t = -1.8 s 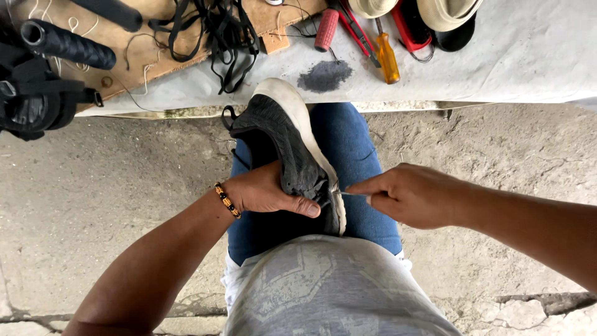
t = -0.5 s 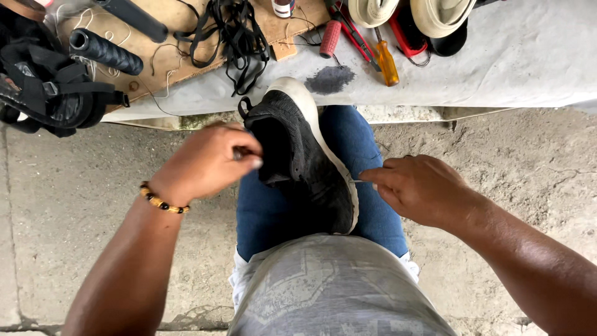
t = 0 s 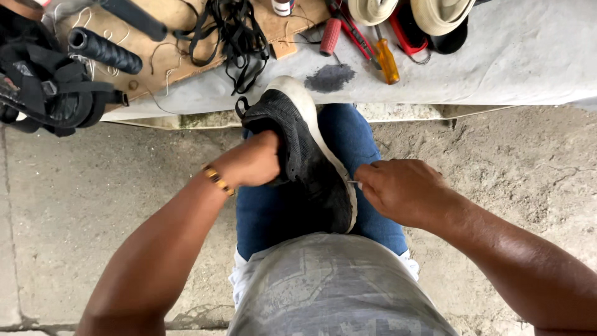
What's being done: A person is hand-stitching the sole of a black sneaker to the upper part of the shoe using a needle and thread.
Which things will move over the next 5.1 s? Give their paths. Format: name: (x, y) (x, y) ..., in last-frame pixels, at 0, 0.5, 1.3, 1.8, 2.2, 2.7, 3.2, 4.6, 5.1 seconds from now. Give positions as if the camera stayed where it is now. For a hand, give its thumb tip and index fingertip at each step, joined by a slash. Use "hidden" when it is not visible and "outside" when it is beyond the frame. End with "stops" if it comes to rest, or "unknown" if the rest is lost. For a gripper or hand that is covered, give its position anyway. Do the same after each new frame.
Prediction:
wooden-handled stitching awl: (378, 185) (375, 189) (411, 190) (374, 190) (389, 176) (404, 174) (444, 185) (364, 179) (382, 175)
black stitching thread: hidden (368, 157) (373, 173) (367, 157) (351, 171) (361, 179) (254, 152) hidden hidden
left hand: (278, 160)/(276, 158) (306, 179)/(317, 172) (302, 166)/(296, 165) (242, 144)/(233, 150) (240, 142)/(223, 153) (243, 142)/(229, 153) (241, 143)/(231, 162) (266, 168)/(239, 170) (253, 167)/(240, 164)
right hand: (364, 185)/(353, 175) (356, 186)/(356, 180) (419, 160)/(407, 187) (347, 199)/(363, 192) (372, 172)/(366, 169) (383, 175)/(379, 177) (457, 159)/(428, 154) (336, 188)/(358, 185) (352, 193)/(357, 175)

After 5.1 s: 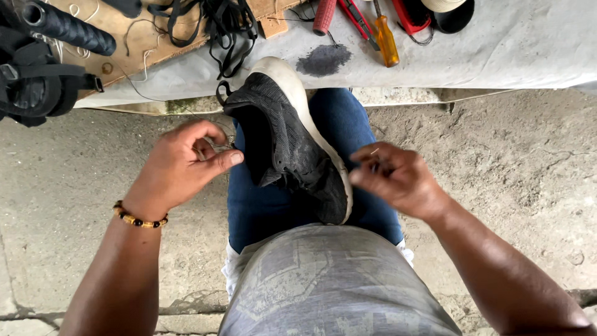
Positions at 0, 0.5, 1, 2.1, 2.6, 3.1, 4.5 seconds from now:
black sneaker with white sole: (295, 140) (296, 142) (298, 146) (296, 145) (296, 145) (294, 142) (306, 150)
wooden-handled stitching awl: (378, 166) (425, 151) (392, 191) (391, 190) (393, 191) (384, 184) (391, 174)
left hand: (241, 159)/(227, 155) (306, 206)/(322, 176) (315, 201)/(334, 177) (314, 200)/(332, 178) (314, 200)/(331, 177) (324, 194)/(329, 173) (328, 184)/(329, 162)
right hand: (347, 184)/(352, 165) (415, 155)/(404, 136) (391, 203)/(371, 181) (396, 206)/(372, 180) (398, 202)/(371, 177) (390, 188)/(364, 177) (393, 179)/(367, 173)

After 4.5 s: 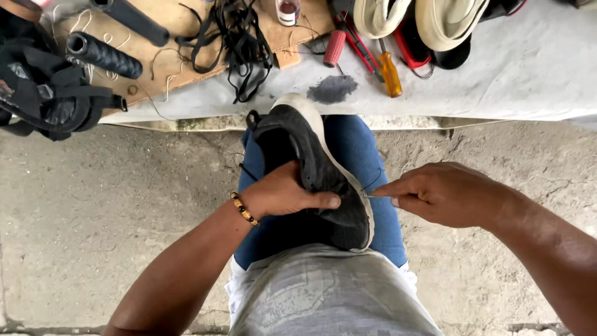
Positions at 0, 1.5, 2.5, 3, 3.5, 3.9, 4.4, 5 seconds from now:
black sneaker with white sole: (315, 170) (319, 170) (318, 170) (317, 172) (319, 172) (316, 170) (319, 176) (324, 183)
wooden-handled stitching awl: (396, 196) (398, 200) (399, 203) (396, 201) (394, 202) (398, 198) (393, 202) (416, 191)
black stitching thread: (375, 179) (375, 179) (375, 179) (375, 179) (375, 179) (375, 179) (375, 179) (390, 191)
left hand: (337, 203)/(337, 181) (307, 174)/(308, 185) (313, 193)/(321, 185) (304, 190)/(309, 181) (294, 201)/(297, 192) (289, 206)/(291, 197) stops
right hand: (398, 201)/(373, 194) (397, 205)/(375, 196) (395, 208)/(374, 198) (394, 203)/(376, 196) (393, 204)/(377, 200) (393, 201)/(384, 195) (374, 208)/(401, 211) (375, 210)/(419, 209)

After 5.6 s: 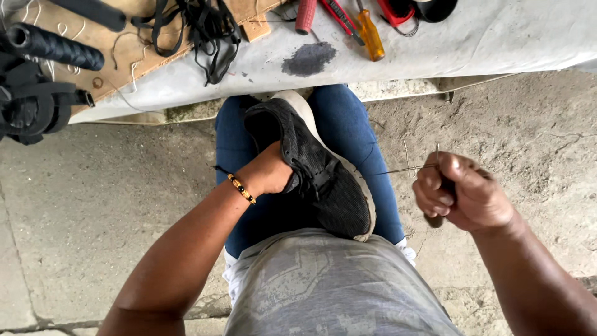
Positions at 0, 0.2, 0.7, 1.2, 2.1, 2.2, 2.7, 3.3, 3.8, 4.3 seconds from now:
wooden-handled stitching awl: (440, 191) (426, 189) (398, 175) (405, 168) (500, 153) (452, 179) (420, 203) (380, 176) (372, 177) (434, 164)
black stitching thread: (396, 171) (383, 169) (364, 172) (366, 174) (365, 176) (365, 176) (364, 178) hidden hidden (386, 143)
left hand: (274, 173)/(272, 166) (269, 169)/(268, 163) (228, 140)/(212, 149) (252, 147)/(256, 140) (273, 164)/(263, 163) (267, 168)/(278, 154) (220, 139)/(217, 162) (273, 167)/(259, 158) (259, 159)/(225, 168) (302, 153)/(304, 151)
right hand: (449, 163)/(437, 189) (424, 161)/(412, 186) (386, 179)/(374, 177) (394, 165)/(378, 169) (531, 120)/(530, 64) (461, 144)/(456, 92) (425, 177)/(427, 201) (349, 191)/(369, 177) (350, 191)/(371, 187) (400, 166)/(405, 154)

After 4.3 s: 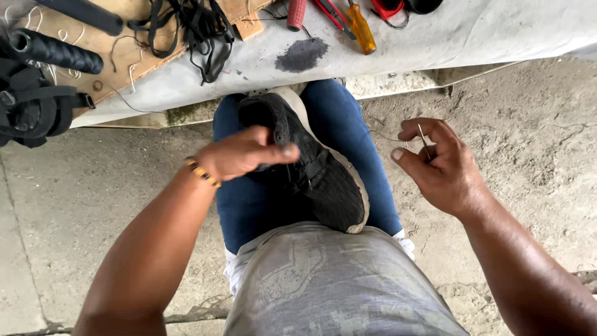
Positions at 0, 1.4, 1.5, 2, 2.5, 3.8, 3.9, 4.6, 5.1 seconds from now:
black sneaker with white sole: (306, 159) (293, 154) (293, 152) (291, 151) stops
wooden-handled stitching awl: (429, 152) (396, 190) (398, 188) (394, 183) (396, 182) (389, 178) (389, 178) (391, 182) (393, 184)
black stitching thread: (381, 133) (362, 151) stops
left hand: (297, 145)/(300, 144) (315, 186)/(328, 162) (314, 186)/(326, 164) (313, 186)/(325, 163) (310, 186)/(325, 172) stops
right hand: (395, 156)/(400, 144) (387, 194)/(368, 173) (391, 191)/(373, 174) (393, 187)/(370, 173) (396, 192)/(370, 174) (392, 187)/(367, 170) (392, 186)/(366, 169) (394, 193)/(368, 174) (397, 192)/(369, 179)

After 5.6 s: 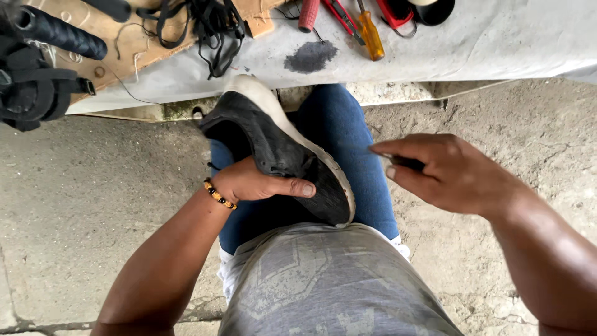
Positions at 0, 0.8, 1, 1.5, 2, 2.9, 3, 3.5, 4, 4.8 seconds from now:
black sneaker with white sole: (282, 147) (226, 115) (227, 115) (228, 115) (246, 134) (288, 149) stops
wooden-handled stitching awl: (403, 161) (298, 39) (284, 34) (279, 37) stops
red utility knife: (342, 19) (342, 19) (342, 19) (332, 5) (347, 45) (408, 183) (408, 183) (403, 186) (405, 184) (409, 190)
left hand: (309, 194)/(324, 177) (263, 137)/(259, 116) (262, 138)/(262, 121) (264, 140)/(263, 119) (283, 161)/(288, 148) (324, 181)/(329, 168) stops
right hand: (389, 168)/(367, 152) (288, 29)/(290, 13) (269, 31)/outside (331, 29)/(342, 27) (348, 68)/(360, 37) (361, 175)/(362, 164) (358, 175)/(360, 164) (357, 173)/(357, 165) (359, 171)/(358, 163) (363, 181)/(359, 176)

